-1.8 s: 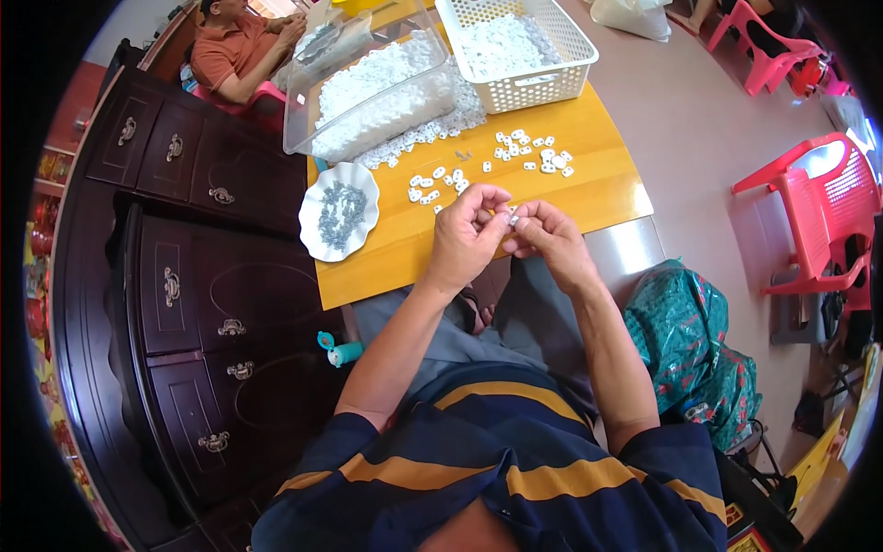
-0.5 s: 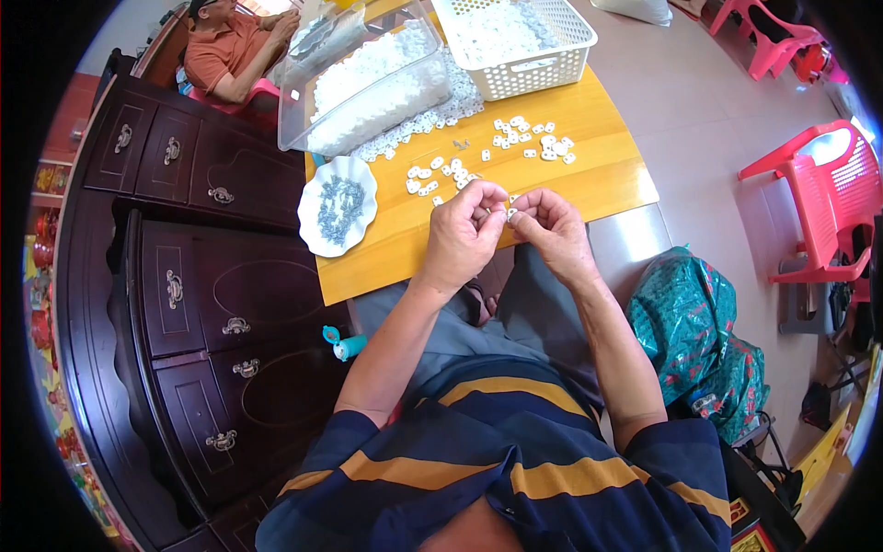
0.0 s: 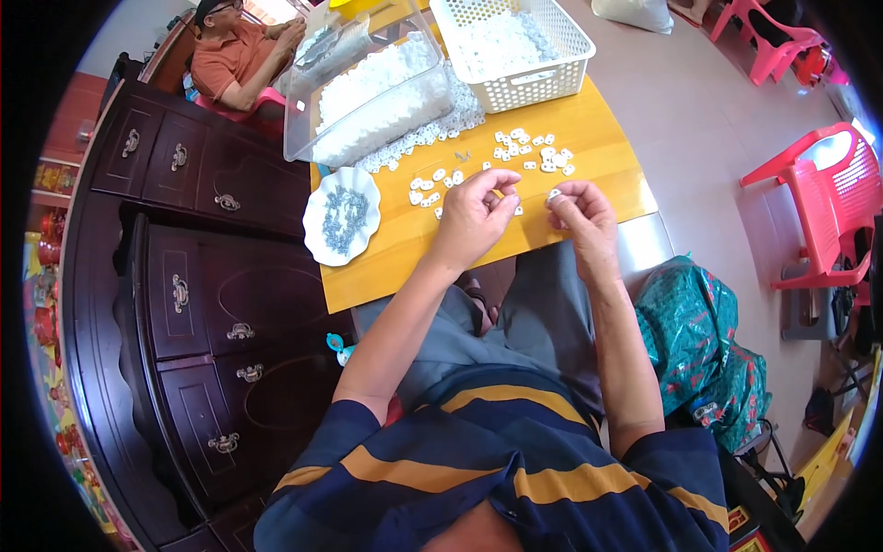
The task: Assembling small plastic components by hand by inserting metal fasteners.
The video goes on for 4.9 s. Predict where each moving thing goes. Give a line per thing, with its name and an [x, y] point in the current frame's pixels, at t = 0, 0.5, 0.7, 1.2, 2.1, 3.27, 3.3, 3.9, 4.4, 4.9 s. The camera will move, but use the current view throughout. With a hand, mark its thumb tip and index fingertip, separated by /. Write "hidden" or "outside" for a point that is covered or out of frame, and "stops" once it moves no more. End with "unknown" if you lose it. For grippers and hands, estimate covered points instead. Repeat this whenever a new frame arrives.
small white plastic piece: [553, 195] [583, 187] [580, 186] [568, 190] [532, 211] [536, 211] [538, 209] [546, 200] [532, 209] [529, 214]
small white plastic piece: hidden hidden hidden [554, 217] [513, 209] [516, 215] [515, 215] [528, 226] [502, 208] [514, 212]
left hand: [514, 199]/[517, 182] [551, 183]/[548, 175] [550, 179]/[542, 178] [549, 217]/[554, 209] [513, 220]/[513, 201] [515, 223]/[515, 207] [516, 223]/[516, 208] [531, 232]/[540, 222] [502, 214]/[501, 201] [506, 220]/[513, 202]
right hand: [557, 199]/[557, 191] [586, 187]/[586, 182] [585, 188]/[585, 184] [570, 193]/[571, 186] [535, 213]/[534, 208] [536, 215]/[535, 210] [539, 213]/[539, 207] [552, 201]/[551, 195] [536, 211]/[536, 204] [532, 215]/[531, 209]

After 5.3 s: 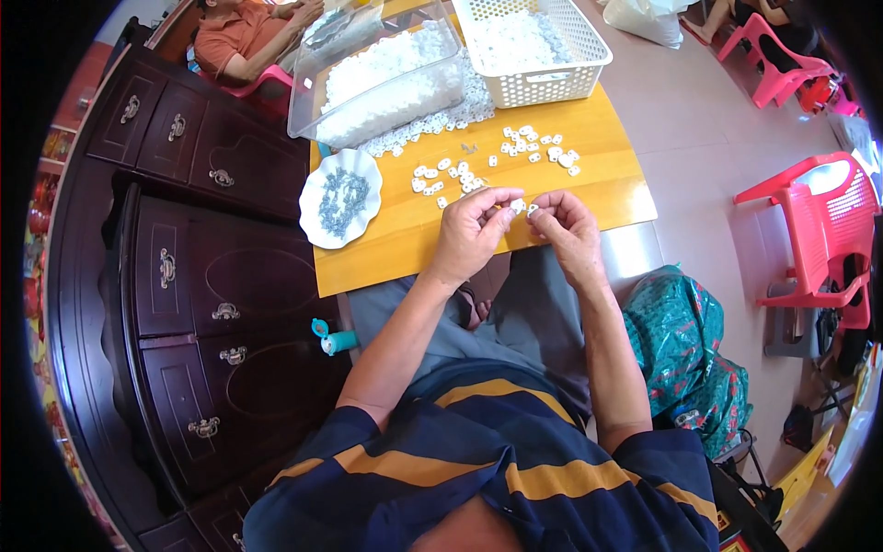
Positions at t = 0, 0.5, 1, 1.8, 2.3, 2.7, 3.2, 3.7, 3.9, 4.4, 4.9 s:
left hand: [508, 210]/[517, 195] [513, 209]/[524, 197] [531, 223]/[532, 188] [533, 219]/[534, 200] [526, 215]/[530, 202] [504, 108]/[503, 81] [527, 130]/[522, 125] [529, 134]/[519, 138] [542, 146]/[537, 148] [544, 195]/[547, 186] [481, 176]/[481, 173]
right hand: [535, 211]/[535, 207] [532, 214]/[528, 211] [537, 206]/[529, 211] [540, 208]/[527, 214] [540, 206]/[528, 216] [560, 197]/[548, 202] [557, 190]/[545, 199] [557, 201]/[547, 207] [562, 195]/[549, 200] [572, 192]/[555, 198] [567, 193]/[558, 190]

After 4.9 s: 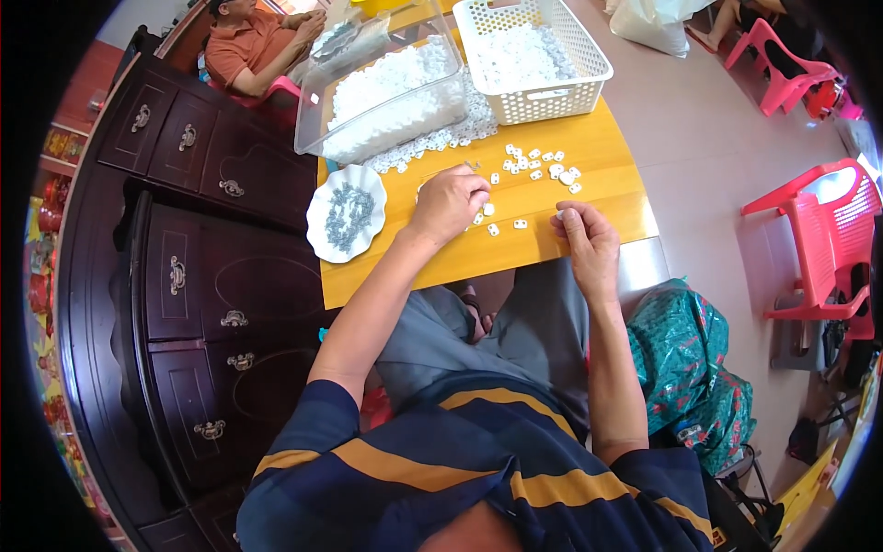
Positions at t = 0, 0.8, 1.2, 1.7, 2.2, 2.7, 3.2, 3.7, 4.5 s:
small white plastic piece: [560, 214] [554, 218] [543, 212] [530, 205] stops
small white plastic piece: hidden hidden hidden hidden hidden [555, 172] [554, 220] [533, 248] [526, 251]
left hand: [484, 193]/[484, 190] [483, 185]/[479, 182] [493, 266]/[492, 264] [499, 298]/[499, 296] [498, 297]/[498, 294] [499, 299]/[499, 298] [500, 288]/[501, 287] [506, 245]/[510, 239] [515, 246]/[518, 237]
right hand: [568, 211]/[560, 207] [560, 218]/[558, 211] [554, 219]/[556, 213] [561, 180]/[570, 172] [565, 170]/[570, 167] [562, 172]/[571, 170] [560, 218]/[560, 218] [538, 244]/[534, 238] [531, 247]/[536, 241]

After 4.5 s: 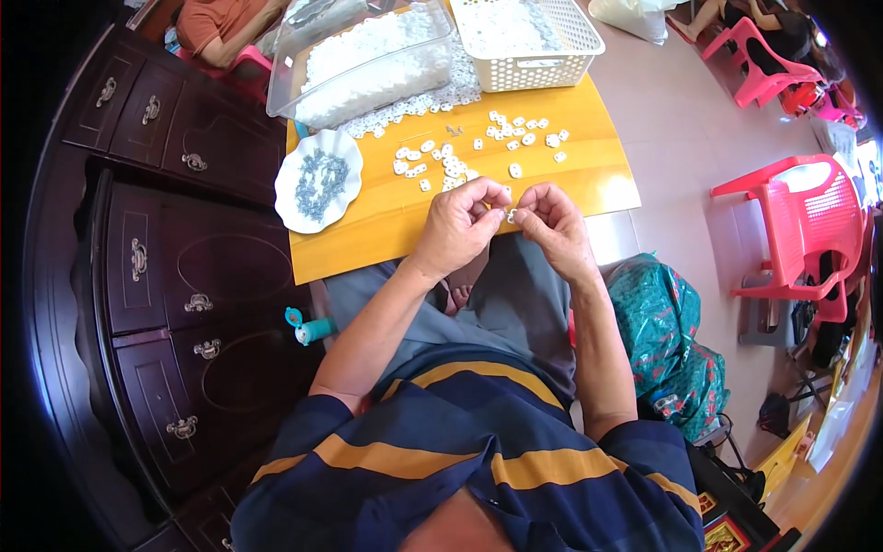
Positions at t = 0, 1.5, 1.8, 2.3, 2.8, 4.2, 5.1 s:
small white plastic piece: [515, 170] hidden [522, 168] [521, 184] [533, 192] [540, 195] [505, 196]
small white plastic piece: [512, 217] [546, 190] [544, 193] [535, 197] [535, 197] [542, 197] [506, 195]
left hand: [500, 211]/[504, 201] [514, 167]/[514, 160] [518, 161]/[523, 167] [518, 180]/[524, 174] [527, 188]/[532, 184] [537, 204]/[536, 193] [511, 194]/[511, 191]
right hand: [517, 213]/[522, 207] [551, 188]/[548, 184] [551, 191]/[547, 185] [541, 194]/[536, 189] [541, 195]/[536, 191] [549, 191]/[539, 204] [545, 193]/[529, 202]

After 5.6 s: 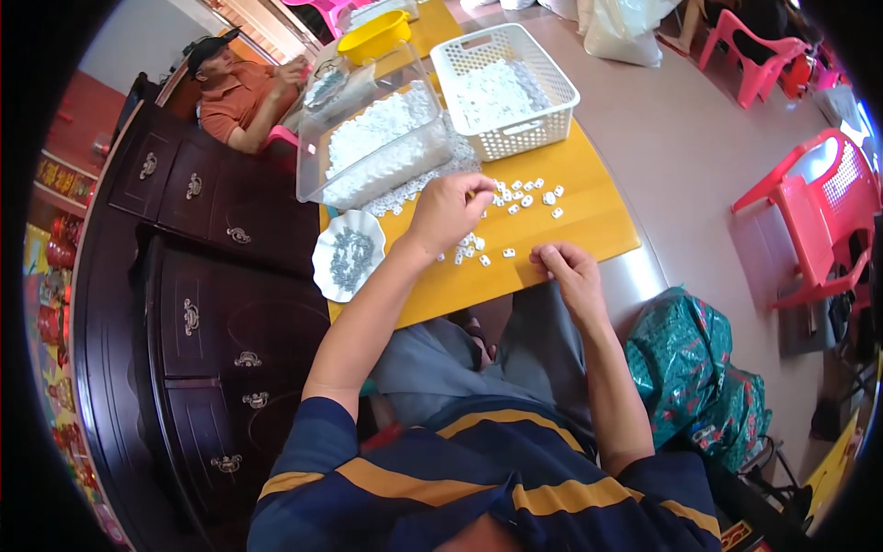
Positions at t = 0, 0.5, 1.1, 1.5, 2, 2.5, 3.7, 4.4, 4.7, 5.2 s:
small white plastic piece: hidden hidden [533, 225] [542, 235] [553, 250] [551, 249] [549, 253] [545, 256] [540, 265] [530, 260]
left hand: [489, 192]/[490, 185] [515, 213]/[511, 211] [528, 224]/[523, 225] [542, 249]/[543, 245] [465, 208]/[465, 200] [468, 203]/[465, 203] [463, 207]/[463, 208] [475, 209]/[472, 202] [517, 224]/[513, 220] [538, 256]/[533, 249]

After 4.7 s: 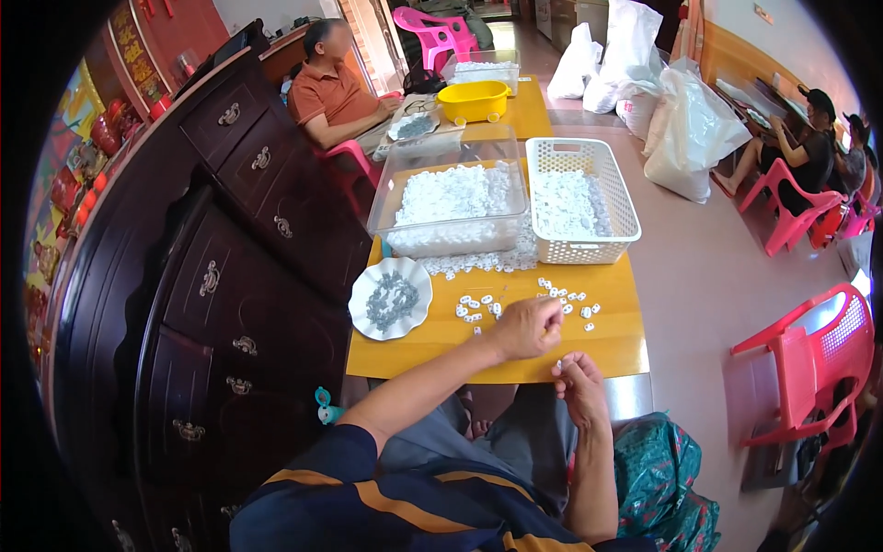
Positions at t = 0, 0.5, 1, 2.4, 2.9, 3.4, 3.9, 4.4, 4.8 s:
small white plastic piece: [560, 364] [555, 358] hidden [562, 368] [566, 371] [552, 375] [538, 366] hidden hidden
left hand: [553, 324]/[551, 320] [564, 357]/[562, 350] [563, 368]/[562, 360] [558, 373]/[562, 364] [561, 374]/[566, 366] [553, 368]/[554, 364] [543, 361]/[545, 361] stops
right hand: [568, 359]/[564, 362] [570, 359]/[559, 361] [573, 363]/[563, 363] [566, 367]/[560, 371] [569, 370]/[562, 376] [560, 368]/[552, 374] [549, 365]/[542, 369] stops

